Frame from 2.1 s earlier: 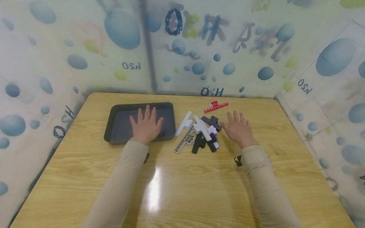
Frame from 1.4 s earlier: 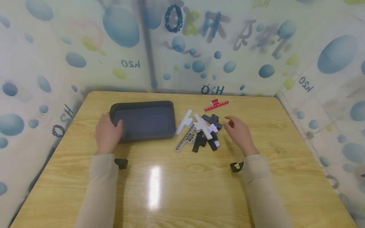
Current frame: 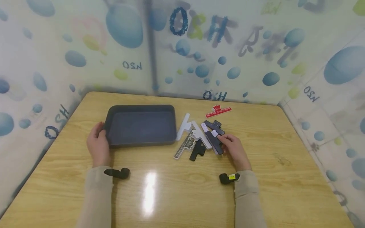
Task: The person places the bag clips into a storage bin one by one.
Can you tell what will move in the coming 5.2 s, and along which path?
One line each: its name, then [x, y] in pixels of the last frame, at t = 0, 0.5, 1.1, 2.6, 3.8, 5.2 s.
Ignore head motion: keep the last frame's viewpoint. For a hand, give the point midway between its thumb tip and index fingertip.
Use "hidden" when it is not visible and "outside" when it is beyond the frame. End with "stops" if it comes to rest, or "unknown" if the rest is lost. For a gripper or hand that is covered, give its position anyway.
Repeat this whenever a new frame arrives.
black bag clip: [215, 142] [222, 138] [222, 131] [169, 124] [158, 131] [159, 132]
right hand: [216, 138] [223, 134] [224, 131] [171, 123] [162, 130] [213, 119]

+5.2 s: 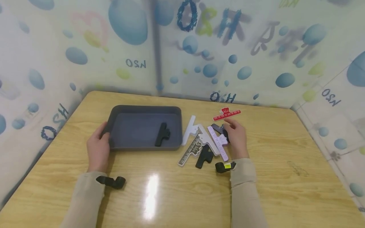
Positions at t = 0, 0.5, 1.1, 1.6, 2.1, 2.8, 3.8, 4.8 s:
black bag clip: [221, 130] [221, 130] [225, 129] [231, 128] [227, 123] [186, 116] [166, 130] [161, 134]
right hand: [222, 122] [222, 127] [227, 124] [234, 122] [230, 118] [188, 117] [166, 129] [163, 133]

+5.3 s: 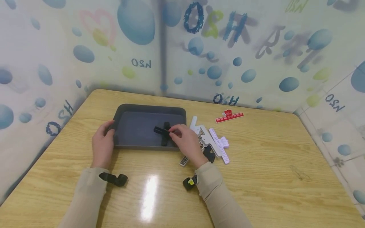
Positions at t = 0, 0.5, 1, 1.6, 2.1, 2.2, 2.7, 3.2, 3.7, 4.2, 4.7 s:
lavender bag clip: [221, 145] [221, 145] [221, 145] [221, 145] [221, 145] [221, 145] [219, 145] [216, 144] [219, 139] [221, 134] [217, 133]
right hand: [167, 133] [168, 131] [171, 129] [192, 124] [215, 128] [217, 129] [219, 137] [217, 139] [219, 133] [222, 127] [218, 124]

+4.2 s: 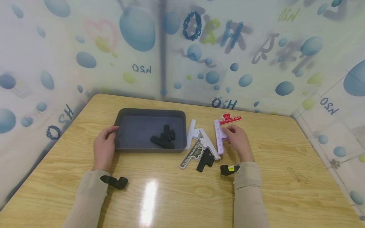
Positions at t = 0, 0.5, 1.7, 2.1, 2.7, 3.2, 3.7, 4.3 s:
lavender bag clip: [220, 136] [216, 135] [203, 132] [202, 132] [196, 133] [189, 131] [182, 130] [177, 130]
right hand: [220, 130] [216, 126] [204, 125] [203, 126] [198, 127] [191, 126] [185, 127] [180, 129]

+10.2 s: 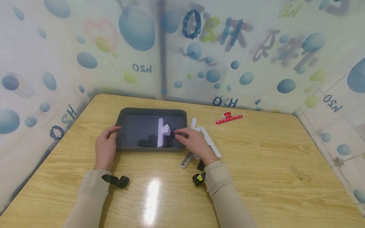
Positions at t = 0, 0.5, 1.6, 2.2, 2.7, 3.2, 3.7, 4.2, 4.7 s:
white bag clip: [210, 142] hidden [209, 144] [209, 143] [208, 139] [208, 137] [206, 133] stops
right hand: [172, 134] [182, 129] [199, 135] [200, 136] [200, 133] stops

